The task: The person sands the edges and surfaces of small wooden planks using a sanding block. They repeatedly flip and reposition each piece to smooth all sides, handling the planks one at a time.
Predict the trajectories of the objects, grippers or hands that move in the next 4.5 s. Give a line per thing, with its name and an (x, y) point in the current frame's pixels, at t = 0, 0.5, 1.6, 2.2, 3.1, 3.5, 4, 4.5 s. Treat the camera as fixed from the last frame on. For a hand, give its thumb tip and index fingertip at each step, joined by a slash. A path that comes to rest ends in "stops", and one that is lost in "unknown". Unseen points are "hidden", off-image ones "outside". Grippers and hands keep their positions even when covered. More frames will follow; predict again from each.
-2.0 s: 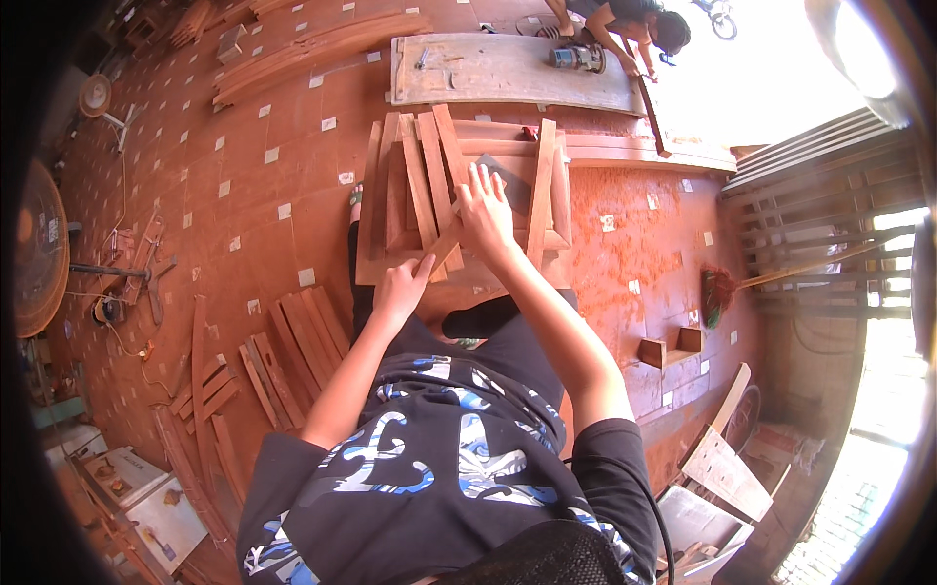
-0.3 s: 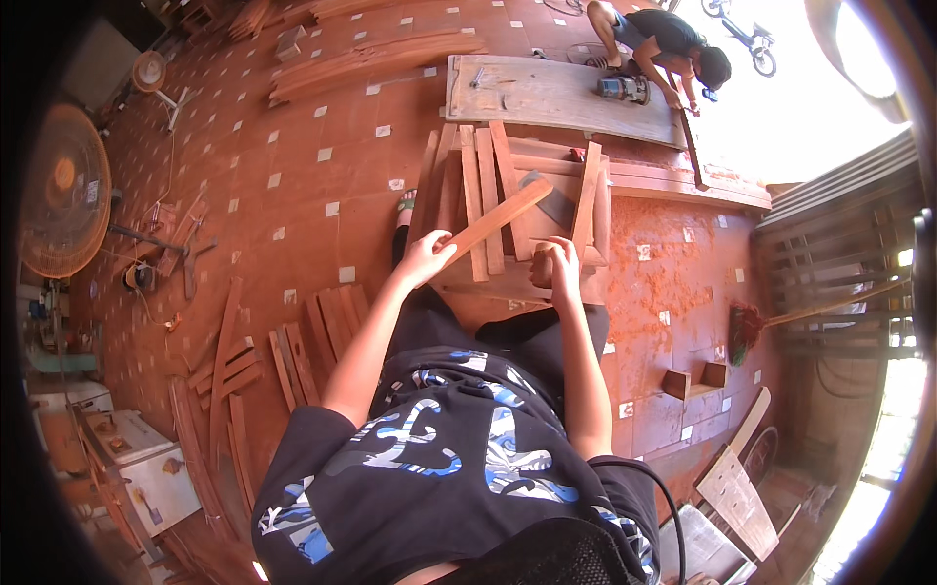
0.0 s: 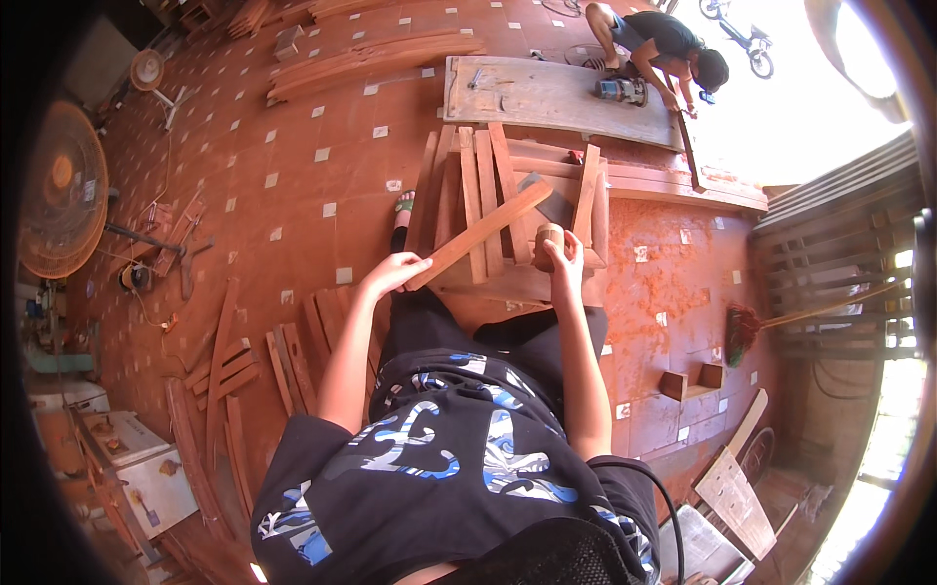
short wooden plank: (480, 233) (479, 228) (492, 227) (465, 241) (457, 231) (463, 227) stops
cylindrical sanding block: (548, 247) (479, 225) (438, 258) (520, 190) (523, 197) (525, 197) (513, 212) (509, 219)
left hand: (432, 262)/(426, 268) (426, 253)/(427, 271) (420, 256)/(427, 259) (410, 252)/(420, 267) (464, 270)/(408, 266) (470, 269)/(411, 261) unknown
right hand: (545, 242)/(562, 230) (478, 238)/(481, 203) (442, 268)/(440, 226) (512, 200)/(522, 170) (507, 204)/(532, 176) (512, 203)/(532, 176) (502, 217)/(523, 188) (502, 230)/(519, 201)

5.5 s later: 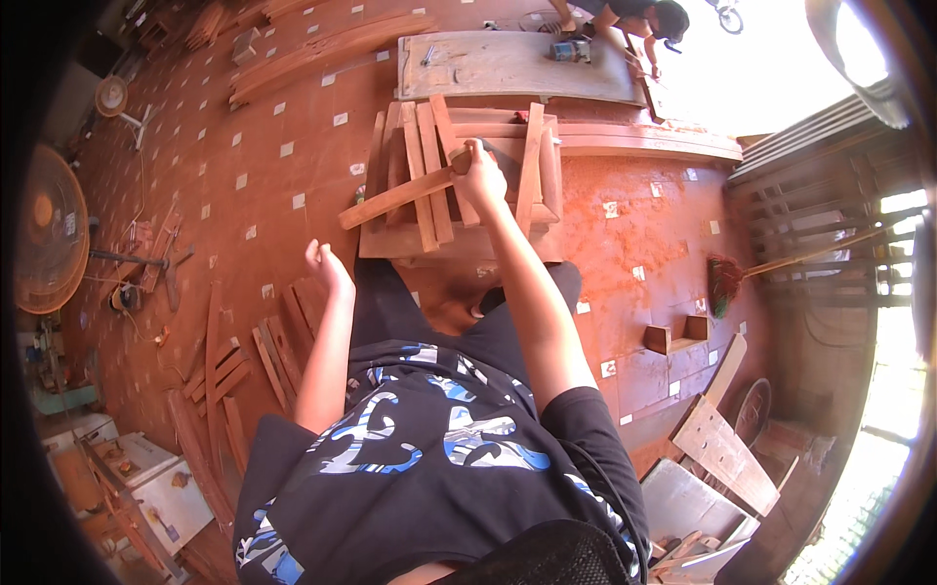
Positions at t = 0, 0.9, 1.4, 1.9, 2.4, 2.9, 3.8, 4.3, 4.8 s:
short wooden plank: (410, 192) (445, 190) (461, 180) (456, 197) (455, 194) (456, 194) (445, 204) (454, 199) (458, 194)
cylindrical sanding block: (461, 161) (435, 203) (433, 190) (482, 158) (488, 152) (499, 156) (449, 184) (493, 154) (504, 144)
left hand: (332, 240)/(320, 234) (434, 229)/(409, 220) (444, 227)/(423, 215) (443, 226)/(419, 206) stops
right hand: (455, 175)/(470, 144) (433, 209)/(432, 177) (435, 200)/(439, 167) (476, 170)/(486, 141) (483, 159)/(498, 130) (489, 159)/(501, 135) (446, 191)/(454, 157) (488, 158)/(499, 134) (485, 148)/(510, 119)

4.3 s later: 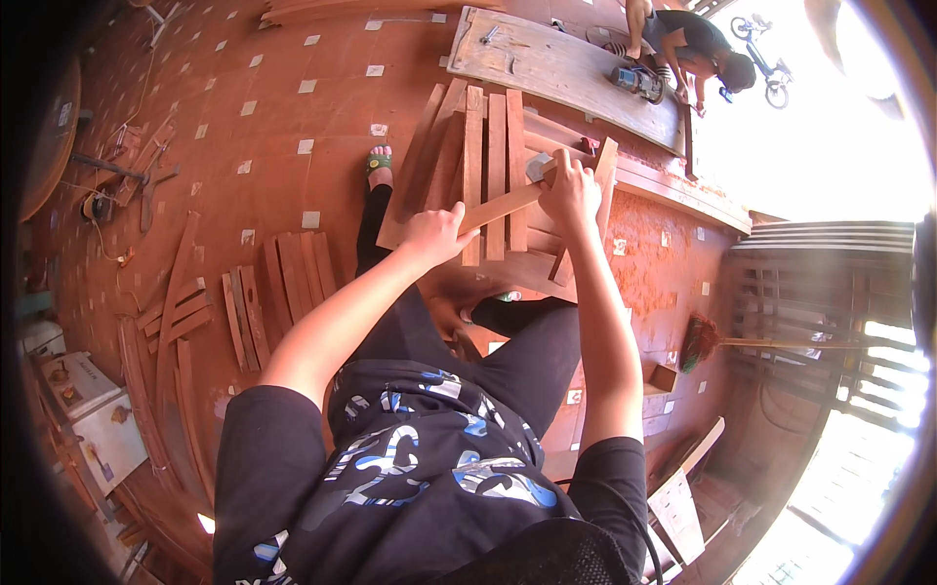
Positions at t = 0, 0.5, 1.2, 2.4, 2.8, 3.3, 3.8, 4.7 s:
short wooden plank: (493, 209) (500, 205) (500, 204) (498, 202) (491, 205) (503, 207) (483, 237) (454, 278)
cylindrical sanding block: (550, 175) (562, 167) (562, 161) (543, 162) (504, 176) (550, 162) (611, 259) (564, 286)
left hand: (476, 233)/(455, 207) (475, 230)/(456, 207) (475, 231)/(454, 217) (479, 227)/(456, 206) (480, 227)/(457, 207) (482, 228)/(459, 213) (452, 263)/(439, 242) (438, 293)/(424, 283)
right hand: (544, 178)/(563, 156) (543, 165)/(575, 141) (547, 172)/(562, 164) (529, 169)/(546, 168) (494, 184)/(514, 175) (539, 154)/(553, 153) (632, 238)/(622, 231) (537, 289)/(578, 226)

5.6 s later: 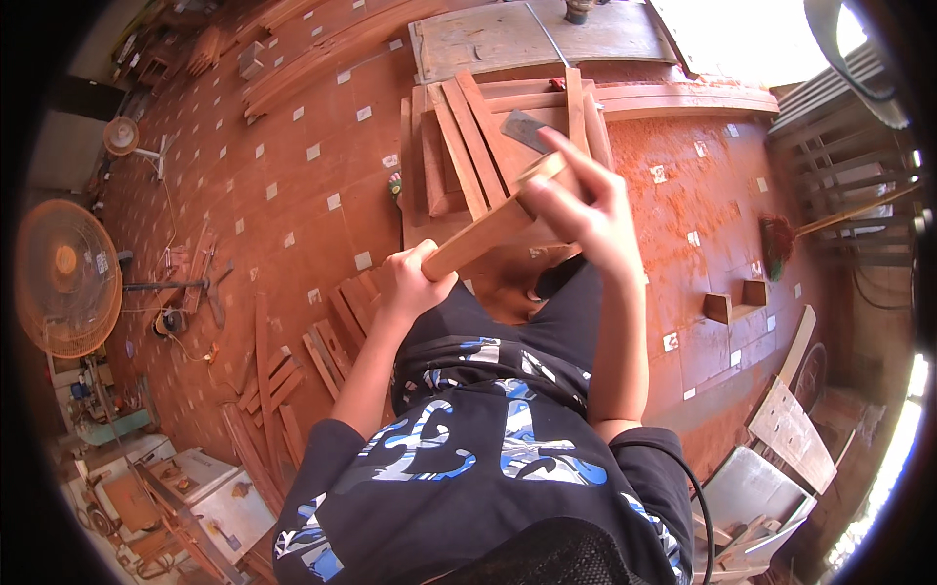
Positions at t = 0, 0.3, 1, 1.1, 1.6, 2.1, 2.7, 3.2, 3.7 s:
short wooden plank: (473, 241) (472, 227) (501, 243) (502, 246) (505, 234) (497, 235) (498, 240) (502, 235) (486, 176)
cylindrical sanding block: (553, 190) (559, 209) (593, 196) (590, 198) (594, 196) (593, 204) (584, 225) (576, 246) (562, 244)
left hand: (449, 264)/(436, 261) (452, 257)/(437, 258) (474, 270)/(463, 263) (475, 269)/(464, 263) (469, 254)/(458, 247) (466, 254)/(456, 237) (460, 252)/(449, 244) (469, 263)/(460, 250) (469, 210)/(456, 208)
right hand: (536, 174)/(549, 137) (546, 187)/(559, 165) (584, 178)/(599, 147) (566, 191)/(586, 158) (577, 188)/(596, 153) (572, 196)/(589, 171) (569, 214)/(585, 193) (564, 231)/(584, 215) (562, 231)/(568, 215)

